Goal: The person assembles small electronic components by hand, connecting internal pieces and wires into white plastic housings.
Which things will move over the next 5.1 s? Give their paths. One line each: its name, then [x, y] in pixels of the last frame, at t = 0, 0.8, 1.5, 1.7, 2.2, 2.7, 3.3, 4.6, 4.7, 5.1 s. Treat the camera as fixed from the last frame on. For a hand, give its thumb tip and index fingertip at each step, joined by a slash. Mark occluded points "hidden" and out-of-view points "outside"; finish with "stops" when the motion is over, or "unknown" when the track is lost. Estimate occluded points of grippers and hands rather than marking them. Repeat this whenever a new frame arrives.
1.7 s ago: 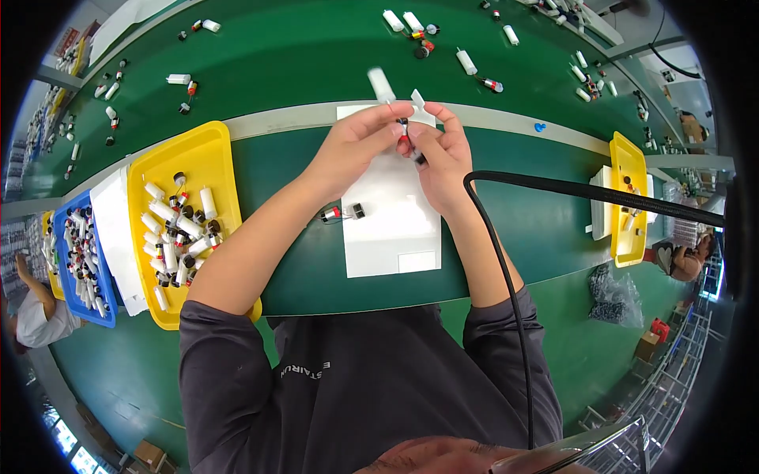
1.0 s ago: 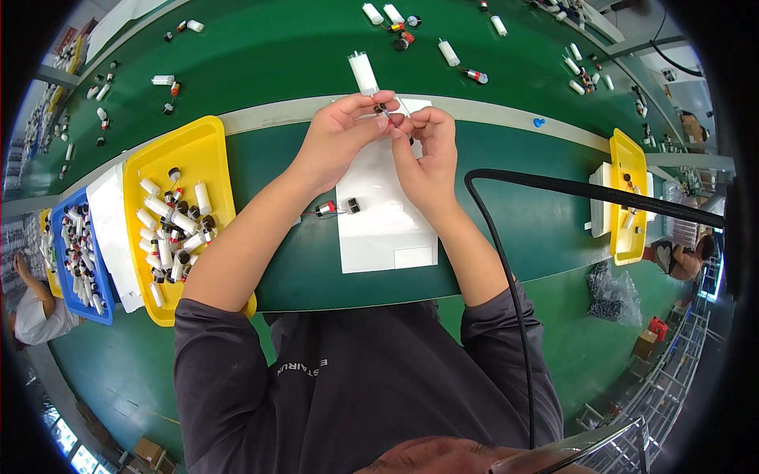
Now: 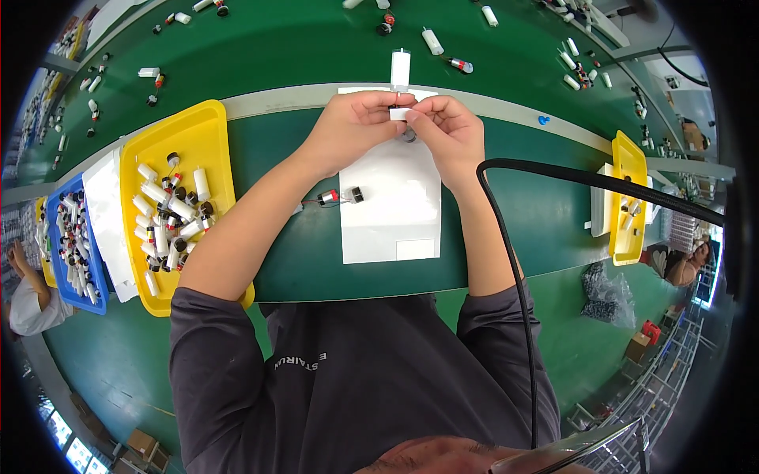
white cylinder with wired battery: [401, 87] [402, 86] [217, 32] stops
white cylinder with wired battery: [385, 11] [385, 11] [385, 11] [350, 1] [419, 113] [390, 98] [387, 82] [406, 93] [404, 89] [405, 71]
small white sticker: hidden hidden hidden hidden hidden hidden [415, 93] [407, 117] [407, 111] hidden
left hand: [401, 125]/[412, 100] [398, 113]/[413, 95] [329, 17]/outside [355, 5]/outside [417, 104]/[423, 118] [378, 89]/[402, 89] [399, 110]/[406, 93] [412, 129]/[420, 107] [410, 124]/[420, 106] [390, 80]/[398, 72]
right hand: [410, 114]/[414, 108] [415, 116]/[424, 104] [413, 258]/[406, 239] [414, 260]/[407, 241] [411, 254]/[411, 246] [410, 156]/[434, 117] [408, 126]/[424, 98] [416, 116]/[413, 117] [417, 113]/[418, 111] [422, 135]/[422, 110]

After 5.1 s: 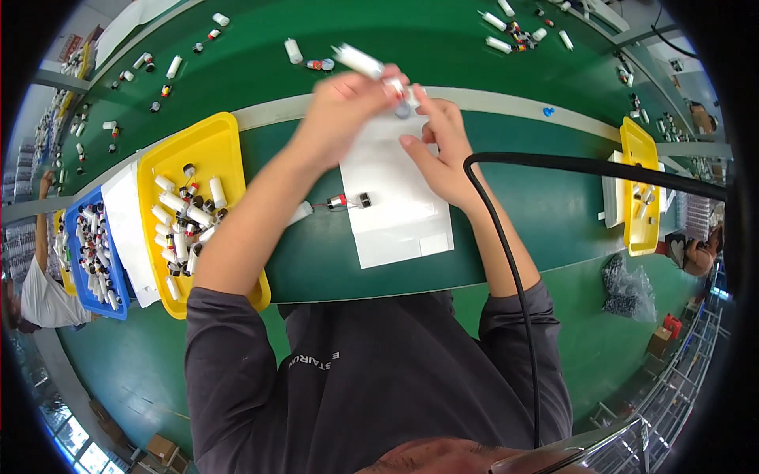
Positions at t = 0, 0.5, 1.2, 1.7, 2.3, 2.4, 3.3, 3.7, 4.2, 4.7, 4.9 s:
white cylinder with wired battery: [377, 73] [104, 110] stops
white cylinder with wired battery: [302, 59] [286, 61] [384, 102] [376, 67] [369, 64] [367, 64] [363, 61] [355, 59] [354, 66] [352, 77] [362, 82]
small white sticker: hidden hidden [467, 259] [402, 86] [410, 82] [403, 86] [406, 80] [406, 79] [404, 85] [387, 102] [383, 105]
left hand: [380, 80]/[389, 71] [279, 46]/[254, 46] [382, 85]/[402, 94] [386, 77]/[396, 66] [387, 93]/[388, 69] [387, 95]/[388, 70] [381, 93]/[386, 71] [378, 88]/[385, 69] [379, 90]/[383, 72] [385, 104]/[390, 83] [390, 110]/[396, 87]
right hand: [418, 132]/[415, 107] [431, 251]/[425, 237] [462, 251]/[468, 239] [390, 113]/[411, 89] [395, 109]/[416, 87] [393, 110]/[412, 89] [388, 103]/[411, 84] [386, 100]/[412, 83] [387, 101]/[408, 85] [394, 101]/[395, 100] [391, 100]/[392, 106]

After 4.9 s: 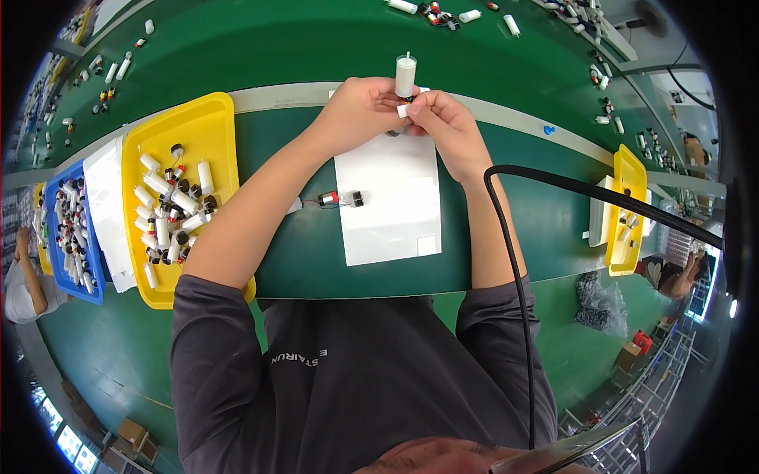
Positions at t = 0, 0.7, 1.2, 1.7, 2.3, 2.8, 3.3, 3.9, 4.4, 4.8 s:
white cylinder with wired battery: [406, 90] [412, 99] [314, 9] [236, 25] stops
white cylinder with wired battery: [413, 8] [413, 8] [413, 8] outside [395, 107] [422, 86] [417, 78] [434, 93] [439, 83] [340, 1]
small white sticker: hidden hidden hidden hidden hidden [448, 94] [445, 99] [429, 120] [433, 108] hidden
left hand: [409, 116]/[417, 94] [405, 105]/[414, 88] [294, 20]/[290, 8] [358, 10]/outside [387, 75]/[402, 96] [433, 110]/[442, 107] [428, 107]/[433, 92] [431, 130]/[438, 109] [435, 115]/[445, 102] [325, 27]/[319, 13]
right hand: [413, 106]/[412, 112] [419, 110]/[422, 104] [427, 256]/[422, 242] [433, 258]/[432, 247] [459, 269]/[467, 245] [428, 122]/[451, 101] [432, 121]/[453, 107] [440, 121]/[437, 124] [442, 118]/[447, 106] [457, 235]/[449, 212]

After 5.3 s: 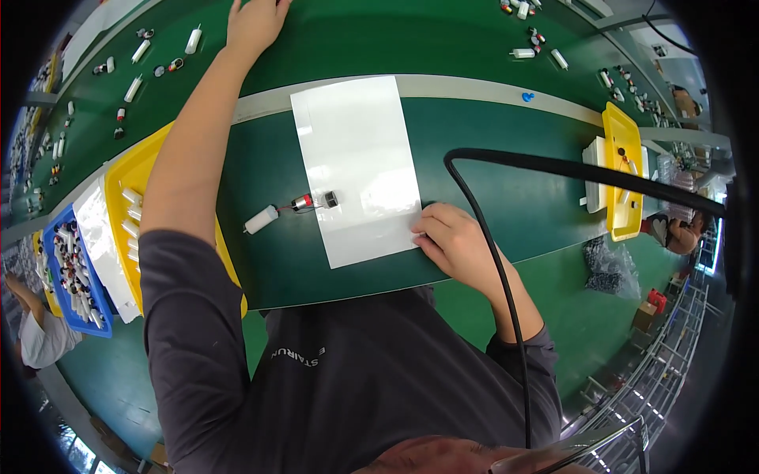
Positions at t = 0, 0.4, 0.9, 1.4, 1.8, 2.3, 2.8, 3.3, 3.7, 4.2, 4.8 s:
white cylinder with wired battery: [339, 31] [355, 75] [330, 68] [342, 56] [339, 75] [338, 82] [341, 85] [344, 83] [338, 71] [193, 49] [231, 28]
white label sheets: [358, 171] [358, 171] [358, 171] [358, 171] [358, 171] [358, 171] [358, 171] [358, 171] [358, 171] [361, 174] [379, 177]
small white sticker: hidden hidden [428, 110] [382, 87] [386, 80] [376, 95] [367, 94] [374, 87] [355, 69] hidden hidden
left hand: [294, 3]/outside [354, 68]/[371, 78] [344, 66]/[363, 68] [359, 84]/[375, 63] [367, 86]/[374, 68] [375, 101]/[375, 76] [369, 104]/[378, 82] [368, 91]/[374, 75] [354, 74]/[358, 57] [194, 56]/[190, 47] [250, 41]/[246, 9]
right hand: [425, 241]/[423, 229] [426, 244]/[421, 233] [430, 125]/[443, 120] [366, 102]/[392, 88] [378, 101]/[397, 86] [387, 93]/[393, 87] [375, 95]/[381, 91] [383, 91]/[387, 84] [373, 113]/[380, 73] [367, 111]/[372, 57] [512, 200]/[506, 131]

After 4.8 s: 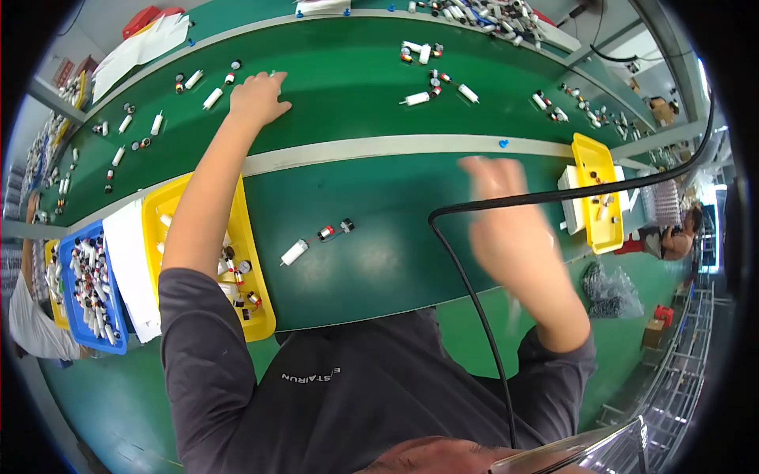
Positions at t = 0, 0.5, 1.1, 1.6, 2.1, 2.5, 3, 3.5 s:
white cylinder with wired battery: [271, 92] [305, 82] stops
white cylinder with wired battery: [425, 96] [425, 96] [425, 96] [425, 96] [448, 85] [448, 90] [463, 115] [473, 115]
white label sheets: [390, 213] [403, 215] [415, 216] [447, 228] stops
left hand: [284, 105]/[280, 77] [354, 173]/[340, 174] [389, 177]/[387, 158] [403, 199]/[404, 149] [417, 105]/[405, 88] [388, 80]/[403, 95] [401, 109]/[411, 132] [423, 119]/[420, 131]
right hand: [486, 209]/[473, 161] [421, 209]/[431, 171] [430, 170]/[432, 166] [416, 181]/[407, 161] [419, 176]/[415, 168] [428, 173]/[427, 166] [432, 174]/[431, 164] [441, 175]/[437, 168]

